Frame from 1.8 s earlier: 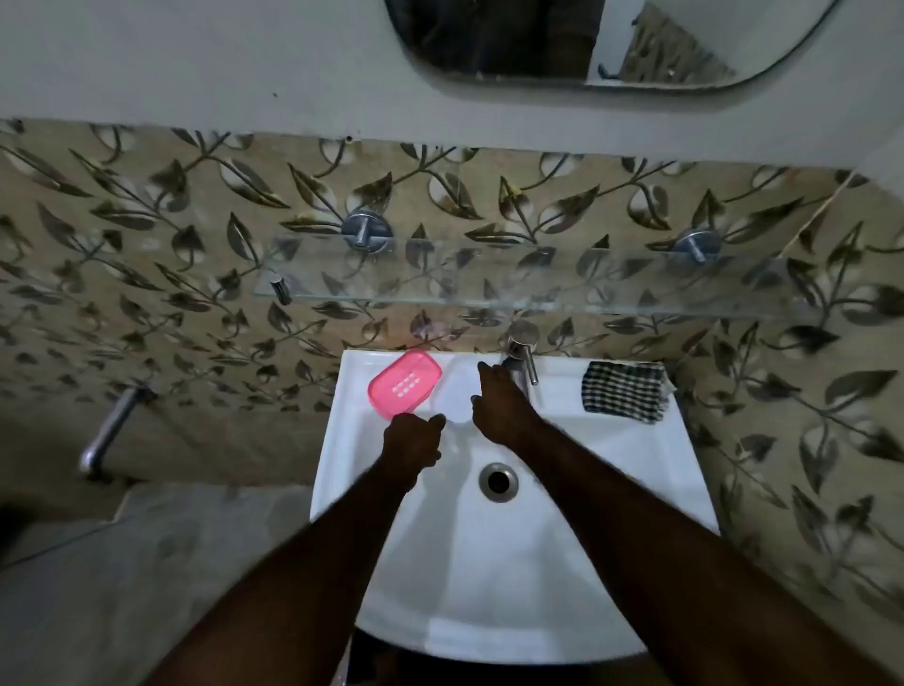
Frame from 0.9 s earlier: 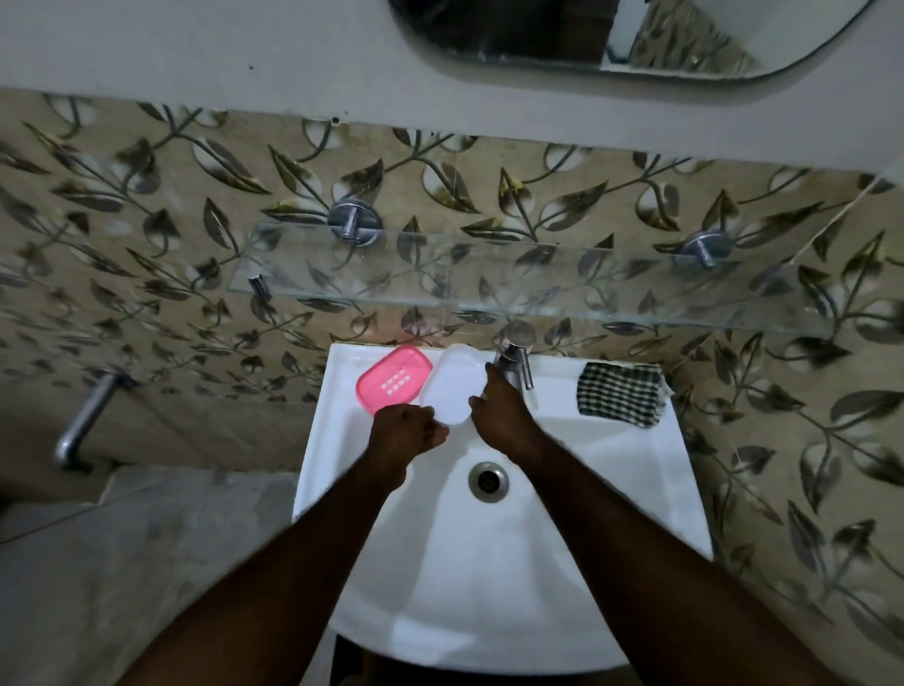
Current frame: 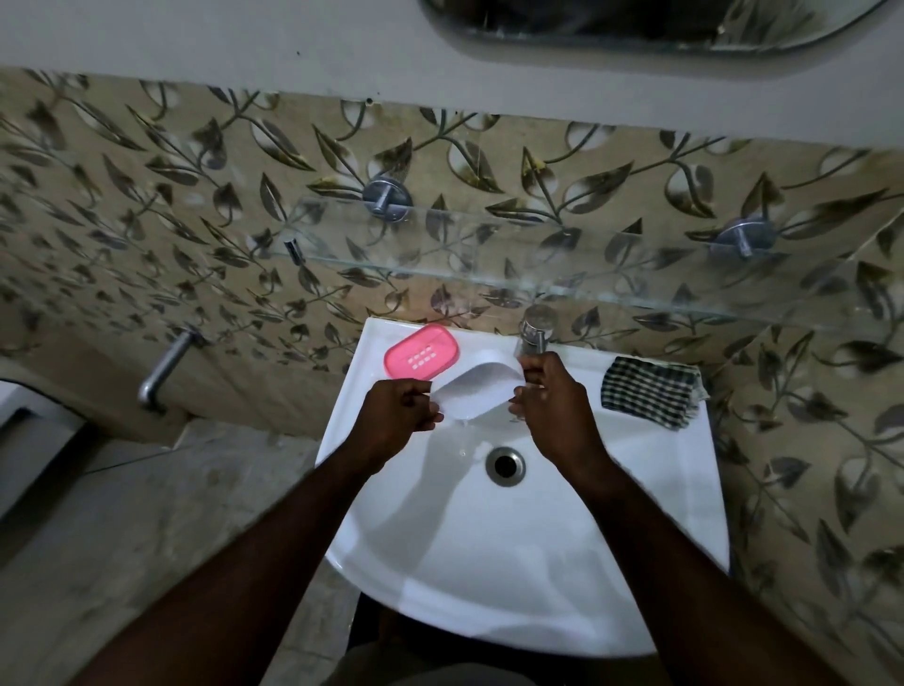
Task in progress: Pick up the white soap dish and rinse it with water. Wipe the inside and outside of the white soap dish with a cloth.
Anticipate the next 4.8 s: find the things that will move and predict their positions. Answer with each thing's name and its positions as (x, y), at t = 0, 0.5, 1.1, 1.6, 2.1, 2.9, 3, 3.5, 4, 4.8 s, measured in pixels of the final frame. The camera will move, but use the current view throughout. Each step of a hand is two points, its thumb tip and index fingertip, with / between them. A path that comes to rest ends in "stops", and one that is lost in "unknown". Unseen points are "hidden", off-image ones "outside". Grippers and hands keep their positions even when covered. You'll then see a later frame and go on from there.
white soap dish: (477, 389) (480, 375) (466, 350) (479, 357) (481, 358) (517, 352) (518, 354) (518, 365) (524, 360) (443, 369)
checkered cloth: (651, 392) (651, 392) (651, 392) (651, 392) (651, 392) (651, 392) (652, 383) (640, 374) (593, 383) (553, 383)
left hand: (429, 407)/(428, 396) (422, 397)/(431, 381) (413, 364)/(426, 336) (420, 374)/(443, 336) (414, 342)/(428, 330) (492, 329)/(540, 339) (494, 332)/(541, 340) (498, 344)/(541, 351) (505, 328)/(538, 336) (408, 335)/(470, 338)
right hand: (530, 391)/(519, 370) (534, 386)/(527, 369) (529, 369)/(501, 326) (481, 360)/(498, 335) (473, 362)/(494, 337) (612, 390)/(608, 399) (603, 418)/(617, 408) (628, 392)/(626, 389) (637, 352)/(632, 346) (542, 344)/(544, 333)

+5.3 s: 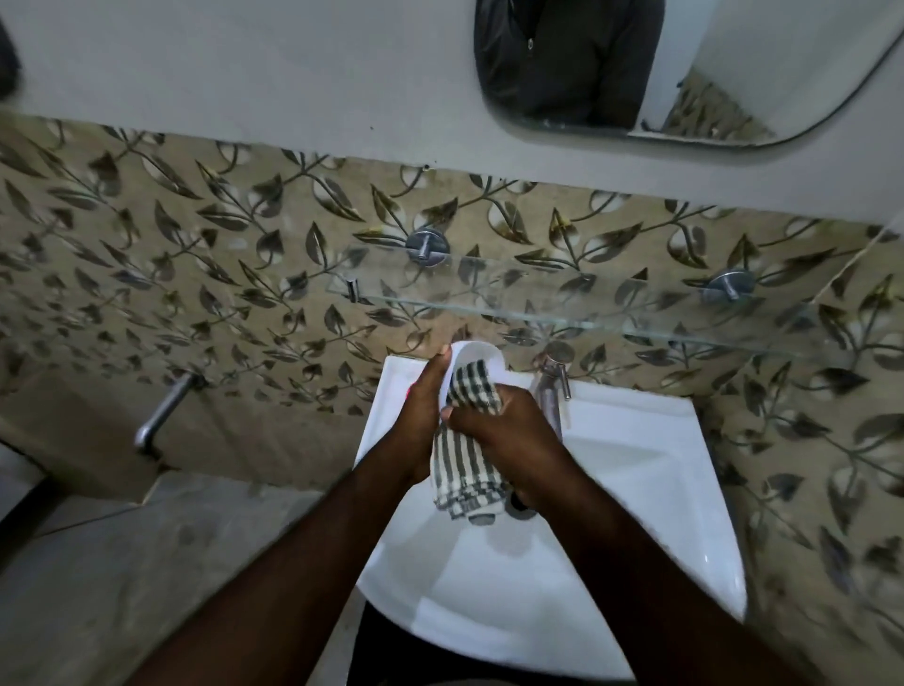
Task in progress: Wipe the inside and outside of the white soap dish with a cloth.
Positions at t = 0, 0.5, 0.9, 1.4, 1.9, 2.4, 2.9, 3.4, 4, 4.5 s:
white soap dish: (469, 371) (465, 389) (482, 367) (481, 323) (481, 361) (451, 384) (475, 386) (483, 358) (470, 354) (488, 317)
checkered cloth: (468, 443) (446, 474) (487, 445) (495, 383) (472, 436) (481, 429) (503, 405) (443, 440) (462, 398) (442, 416)
left hand: (460, 351)/(487, 367) (459, 357)/(483, 371) (473, 336)/(501, 358) (476, 330)/(518, 348) (474, 337)/(507, 354) (416, 346)/(470, 345) (449, 347)/(494, 350) (452, 346)/(502, 363) (462, 343)/(510, 357) (477, 307)/(500, 315)
right hand: (448, 411)/(446, 401) (448, 441)/(436, 435) (466, 425)/(462, 412) (472, 401)/(476, 364) (470, 426)/(462, 414) (510, 422)/(496, 403) (525, 403)/(513, 376) (455, 401)/(446, 392) (472, 362)/(467, 343) (460, 384)/(454, 364)

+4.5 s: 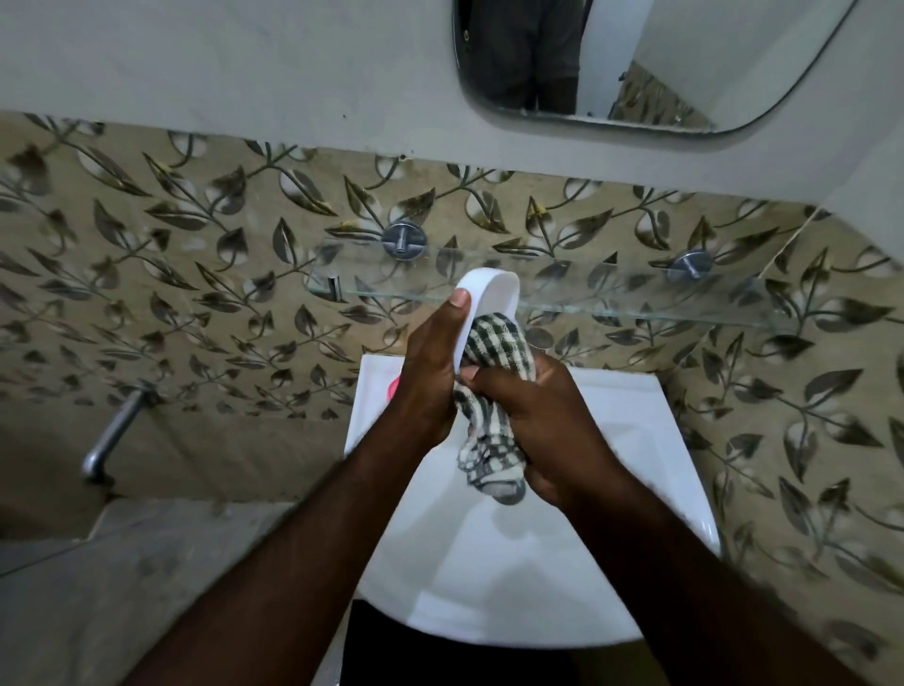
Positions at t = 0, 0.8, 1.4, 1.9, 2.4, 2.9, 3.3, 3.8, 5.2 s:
white soap dish: (483, 307) (482, 346) (470, 361) (464, 372) (466, 381) (455, 370) (438, 372) (448, 368) (465, 345)
checkered cloth: (492, 403) (487, 410) (465, 423) (468, 432) (468, 439) (477, 432) (461, 396) (430, 404) (435, 387)
left hand: (475, 297)/(492, 305) (475, 306)/(484, 311) (467, 321)/(474, 333) (463, 330)/(467, 342) (464, 338)/(469, 348) (467, 366)/(489, 374) (395, 347)/(450, 343) (407, 349)/(461, 353) (424, 331)/(458, 358)
right hand: (465, 375)/(457, 355) (476, 419)/(471, 423) (464, 441)/(458, 437) (469, 450)/(462, 445) (471, 457)/(472, 438) (443, 401)/(440, 391) (464, 411)/(457, 396) (436, 412)/(426, 406) (421, 400)/(415, 398)

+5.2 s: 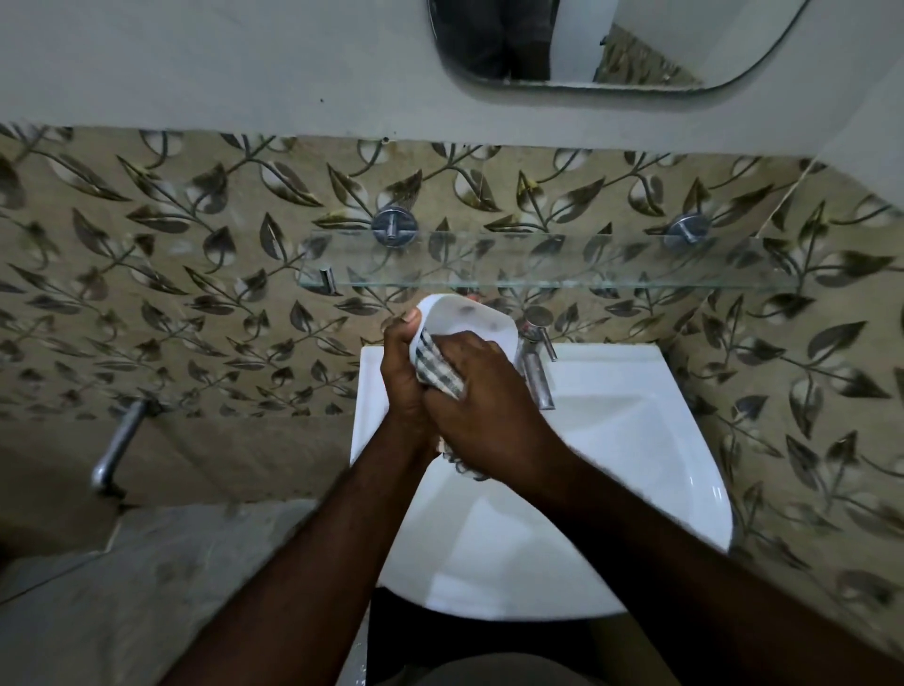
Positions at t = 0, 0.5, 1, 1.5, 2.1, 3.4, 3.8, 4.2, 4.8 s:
white soap dish: (466, 328) (465, 344) (462, 341) (453, 348) (478, 354) (489, 357) (489, 367) (459, 378) (473, 370)
checkered cloth: (439, 372) (439, 388) (449, 387) (467, 405) (473, 413) (494, 446) (493, 459) (506, 428) (467, 398)
left hand: (423, 317)/(460, 341) (431, 329)/(479, 344) (431, 319)/(476, 315) (445, 323)/(476, 347) (459, 317)/(479, 332) (465, 333)/(504, 356) (470, 340)/(502, 361) (444, 339)/(478, 358) (440, 337)/(494, 353)
right hand: (426, 387)/(420, 385) (437, 403)/(427, 393) (445, 404)/(435, 394) (445, 413)/(443, 397) (477, 418)/(466, 407) (469, 412)/(459, 402) (478, 424)/(474, 425) (494, 402)/(485, 384) (480, 432)/(460, 411)

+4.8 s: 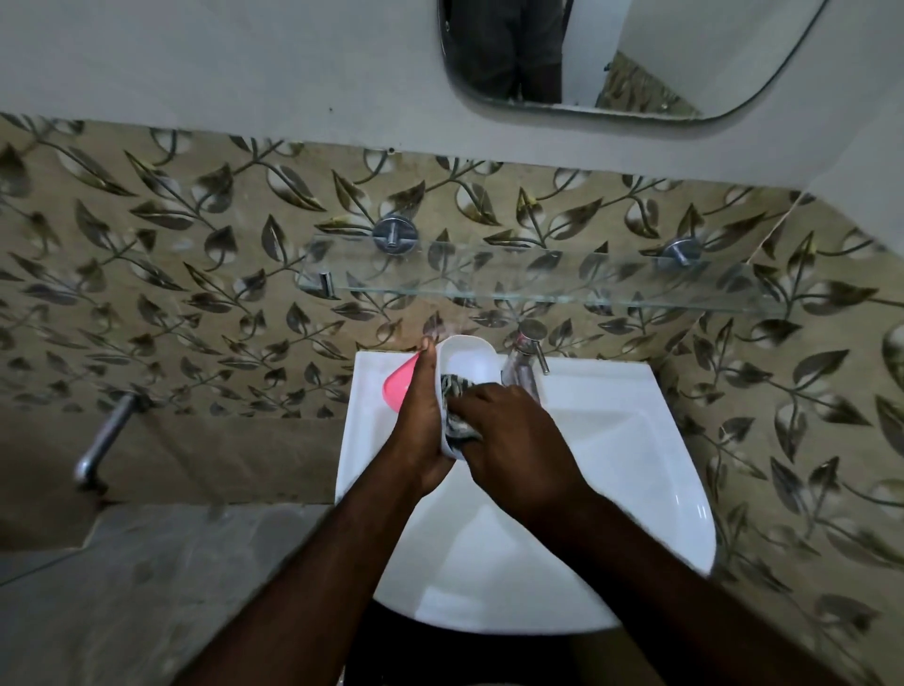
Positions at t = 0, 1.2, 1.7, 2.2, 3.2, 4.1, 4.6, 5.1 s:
white soap dish: (466, 379) (489, 376) (488, 387) (479, 390) (478, 384) (483, 421) (483, 364) (487, 423)
checkered cloth: (459, 406) (490, 369) (491, 380) (481, 384) (490, 458) (488, 397) (498, 439) (499, 390)
left hand: (435, 345)/(488, 363) (457, 317)/(514, 339) (459, 333)/(514, 350) (452, 339)/(502, 351) (450, 345)/(483, 362) (466, 362)/(492, 377) (454, 343)/(492, 351) (466, 360)/(496, 381)
right hand: (470, 441)/(451, 419) (498, 382)/(481, 342) (498, 395)/(479, 357) (487, 400)/(473, 368) (468, 441)/(479, 445) (491, 406)/(474, 382) (471, 402)/(459, 407) (509, 407)/(502, 387)

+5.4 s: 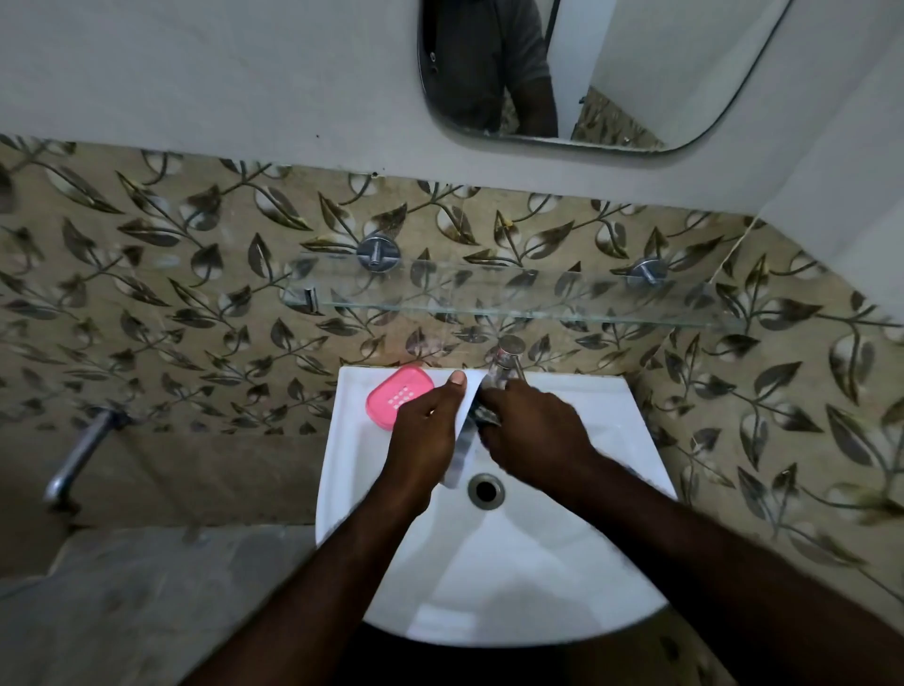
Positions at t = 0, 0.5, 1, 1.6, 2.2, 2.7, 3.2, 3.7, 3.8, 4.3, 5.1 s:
white soap dish: (463, 424) (461, 405) (475, 392) (477, 381) (447, 389) (444, 384) (438, 379) (419, 383) (433, 380) (433, 387) (450, 371)
checkered cloth: (486, 409) (513, 461) (532, 442) (533, 375) (490, 374) (462, 359) (454, 358) (431, 368) (456, 354) (437, 363) (493, 367)
left hand: (459, 370)/(484, 397) (464, 354)/(466, 364) (475, 382)/(466, 360) (490, 406)/(477, 378) (469, 418)/(457, 349) (458, 410)/(463, 376) (452, 403)/(456, 379) (442, 394)/(452, 374) (444, 405)/(445, 371) (457, 389)/(469, 370) (441, 329)/(466, 353)
right hand: (490, 422)/(478, 404) (490, 432)/(471, 417) (499, 401)/(495, 384) (520, 353)/(519, 333) (476, 346)/(472, 327) (482, 374)/(444, 335) (468, 372)/(434, 335) (453, 389)/(415, 347) (473, 373)/(438, 335) (461, 384)/(426, 339) (465, 369)/(475, 316)

